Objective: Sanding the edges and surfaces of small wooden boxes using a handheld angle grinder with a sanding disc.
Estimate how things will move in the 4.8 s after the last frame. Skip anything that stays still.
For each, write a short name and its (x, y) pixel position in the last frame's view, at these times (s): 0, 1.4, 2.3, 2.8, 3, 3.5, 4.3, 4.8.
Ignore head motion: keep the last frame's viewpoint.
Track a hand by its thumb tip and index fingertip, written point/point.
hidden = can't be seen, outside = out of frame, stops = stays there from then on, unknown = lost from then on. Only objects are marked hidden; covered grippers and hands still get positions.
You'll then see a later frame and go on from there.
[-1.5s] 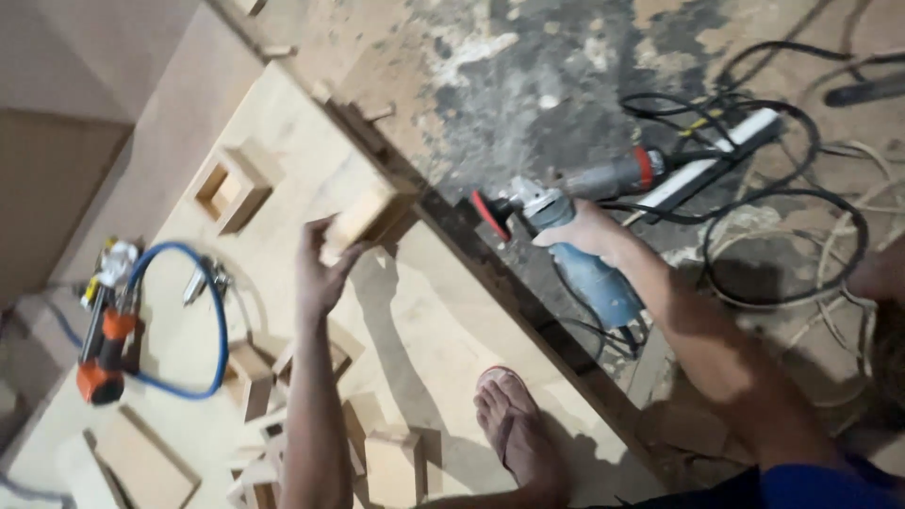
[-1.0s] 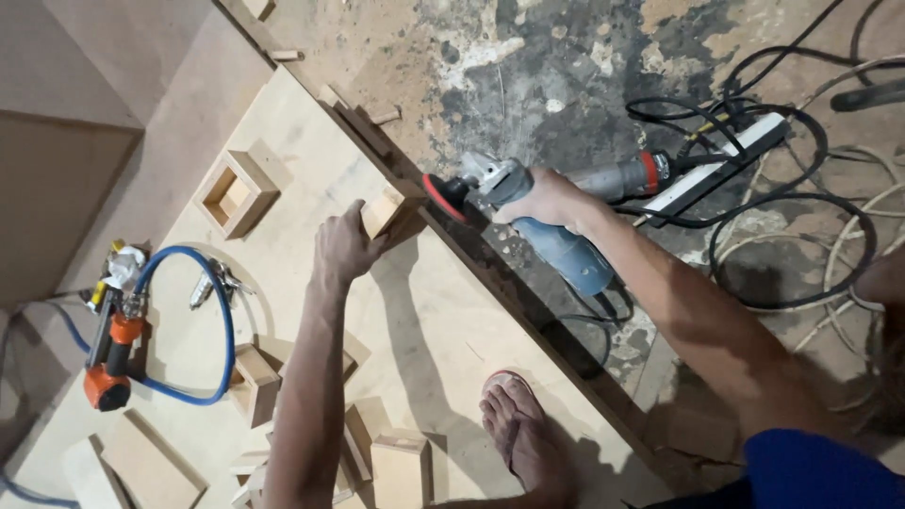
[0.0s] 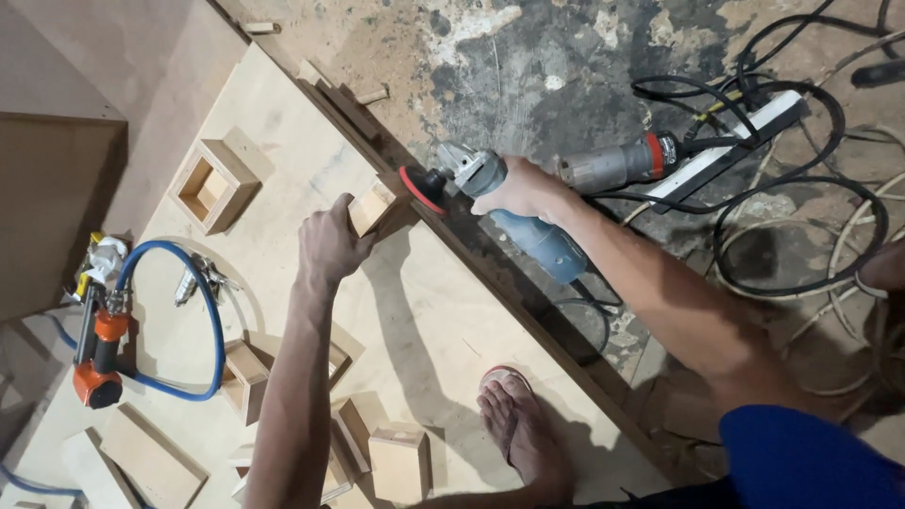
blue angle grinder with red sanding disc: (506, 209) (502, 204) (593, 210) (636, 233) (625, 236) (547, 224) (516, 217) (606, 263)
small plywood box: (379, 206) (373, 208) (371, 198) (393, 222) (391, 229) (383, 193) (396, 188) (337, 307)
left hand: (374, 237)/(353, 214) (371, 238)/(351, 214) (372, 227)/(349, 195) (401, 264)/(353, 207) (396, 261)/(350, 220) (382, 230)/(346, 214) (383, 227)/(353, 212) (291, 357)/(325, 336)
right hand: (457, 214)/(477, 178) (455, 206)/(478, 171) (552, 201)/(566, 173) (599, 229)/(609, 207) (591, 233)/(598, 212) (508, 223)/(513, 198) (482, 219)/(491, 198) (575, 256)/(585, 252)

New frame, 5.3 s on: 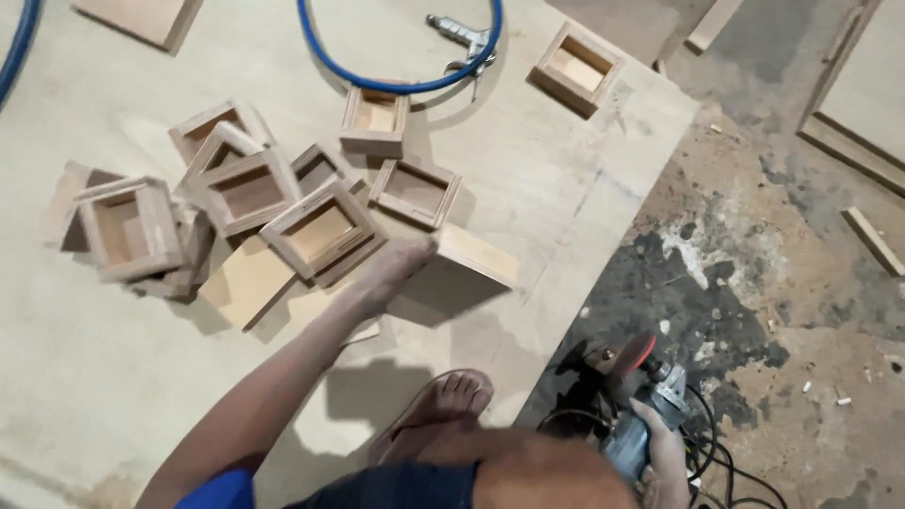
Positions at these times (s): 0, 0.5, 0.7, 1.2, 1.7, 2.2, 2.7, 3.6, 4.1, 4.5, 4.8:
blue angle grinder with red sanding disc: (641, 424) (646, 432) (653, 444) (620, 438) (633, 411) (678, 376) (679, 356) (680, 359) (656, 361) (674, 358) (670, 363)
small plywood box: (467, 269) (387, 182) stops
small plywood box: (577, 68) (577, 68) (578, 72) (576, 228) (589, 236) (596, 234) (592, 235) stops
left hand: (432, 242)/(414, 264) (557, 128)/(548, 87) (586, 116)/(617, 29) (579, 278)/(614, 198) (586, 245)/(594, 221) (594, 249)/(601, 224) stops
right hand: (633, 401)/(637, 396) (636, 411)/(636, 411) (647, 414)/(652, 410) (611, 411)/(619, 411) (632, 381)/(639, 374) (681, 347)/(680, 334) (684, 329)/(681, 317) (690, 332)/(681, 321) (663, 337)/(657, 334) (686, 332)/(676, 324) (683, 339)/(673, 331)

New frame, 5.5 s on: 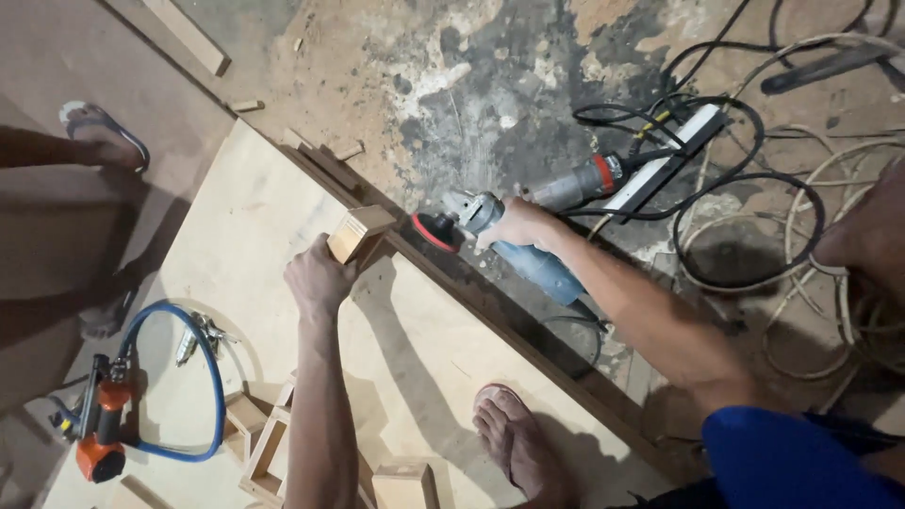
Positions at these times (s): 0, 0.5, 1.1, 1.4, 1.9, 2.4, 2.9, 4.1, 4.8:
blue angle grinder with red sanding disc: (506, 245) (474, 229) (473, 230) (473, 229) (544, 244) (517, 240) (476, 231) (465, 228) (464, 227)
small plywood box: (361, 235) (359, 234) (360, 235) (358, 236) (333, 252) (342, 237) stops
left hand: (356, 260)/(331, 256) (361, 261)/(334, 253) (363, 259)/(335, 252) (362, 258)/(335, 253) (361, 270)/(327, 254) (302, 222)/(320, 242) (313, 241)/(331, 249) stops
right hand: (461, 249)/(484, 218) (425, 237)/(442, 213) (425, 236)/(441, 209) (424, 236)/(439, 209) (506, 241)/(514, 222) (480, 243)/(487, 221) (430, 241)/(440, 214) (419, 236)/(430, 206) (420, 235)/(431, 206)

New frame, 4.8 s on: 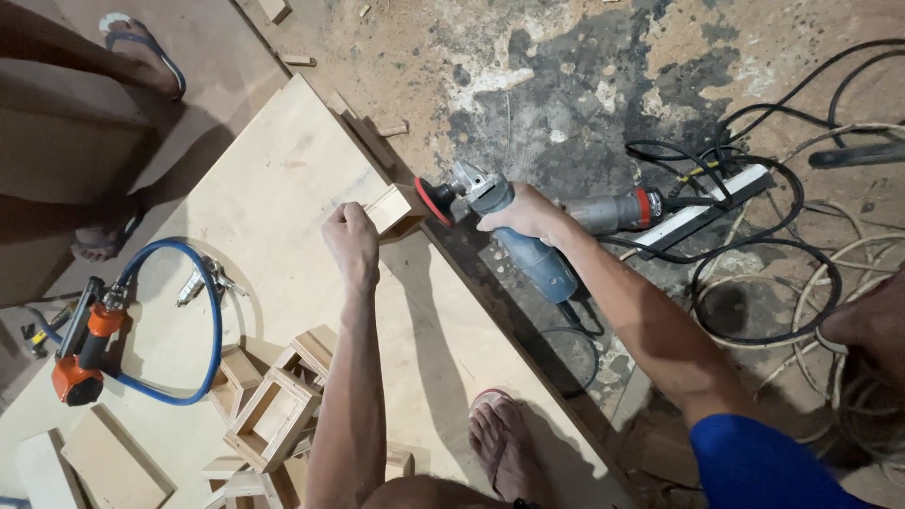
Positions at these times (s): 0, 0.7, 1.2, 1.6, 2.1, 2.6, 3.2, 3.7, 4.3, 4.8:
blue angle grinder with red sanding disc: (513, 229) (509, 230) (555, 263) (583, 273) (592, 278) (576, 259) (506, 232) (504, 237) (509, 235) (586, 263)
small plywood box: (394, 212) (391, 213) (392, 212) (392, 217) (325, 271) (381, 219) (394, 212) (396, 212) (395, 215) (416, 250)
left hand: (357, 212)/(370, 225) (357, 211)/(371, 225) (342, 189)/(357, 212) (372, 212)/(353, 219) (314, 307)/(289, 284) (382, 254)/(357, 225) (381, 242)/(367, 214) (385, 243)/(369, 212) (378, 246)/(366, 222) (432, 299)/(387, 245)
right hand: (472, 228)/(483, 202) (471, 226)/(476, 198) (513, 254)/(526, 232) (549, 264)/(556, 244) (558, 278)/(571, 253) (539, 257)/(549, 243) (473, 236)/(478, 216) (470, 239)/(475, 221) (468, 235)/(477, 215) (551, 261)/(561, 247)

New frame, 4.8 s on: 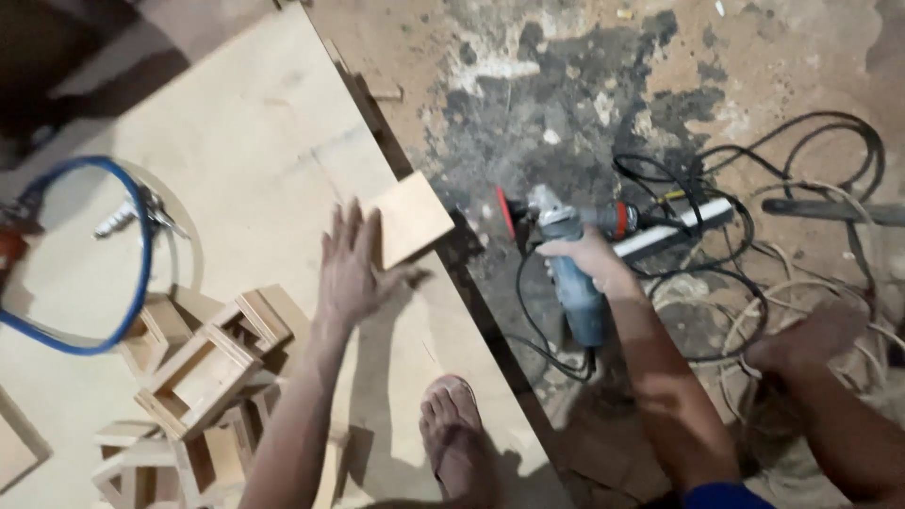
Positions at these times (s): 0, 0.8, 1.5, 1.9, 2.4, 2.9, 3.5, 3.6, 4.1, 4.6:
blue angle grinder with red sanding disc: (570, 264) (559, 261) (516, 240) (508, 241) (507, 252) (505, 250) (519, 249) (515, 242) (505, 240) (505, 241)
small plywood box: (407, 219) (397, 191) (391, 191) (391, 190) (394, 189) stops
left hand: (415, 274)/(376, 209) (385, 222)/(364, 193) (381, 224)/(359, 195) (381, 224)/(357, 194) (382, 224)/(359, 196) (386, 223)/(357, 195) (387, 221)/(361, 189) stops
right hand: (536, 257)/(547, 246) (523, 246)/(532, 229) (473, 231)/(499, 201) (470, 229)/(489, 209) (466, 241)/(483, 217) (471, 239)/(484, 216) (486, 227)/(496, 212) (480, 226)/(491, 210) (466, 230)/(482, 210) (461, 233)/(476, 208)

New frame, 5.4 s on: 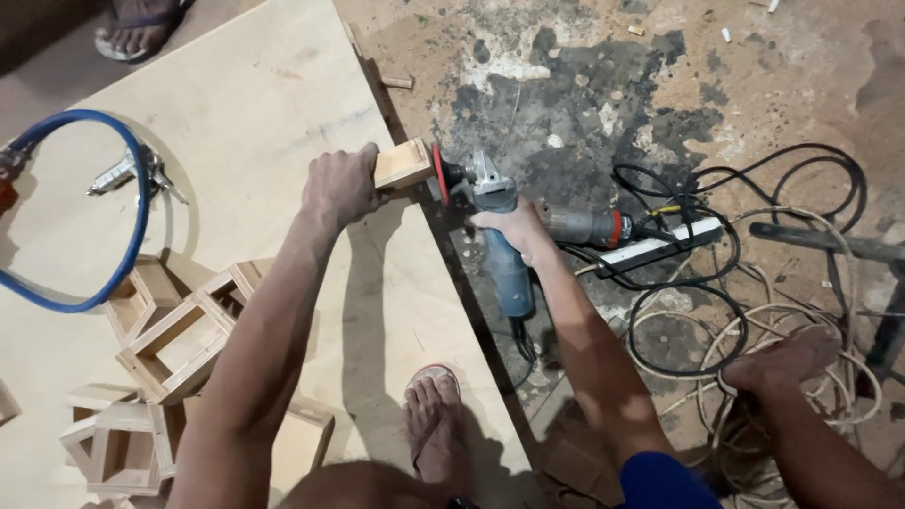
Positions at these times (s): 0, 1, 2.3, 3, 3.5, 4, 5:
blue angle grinder with red sanding disc: (502, 236) (505, 240) (501, 232) (513, 236) (502, 235) (502, 232) (502, 216)
right hand: (463, 219)/(478, 203) (474, 228)/(484, 218) (463, 217)/(482, 194) (475, 221)/(491, 208) (462, 221)/(478, 204) (465, 215)/(485, 191) (472, 199)/(479, 180)

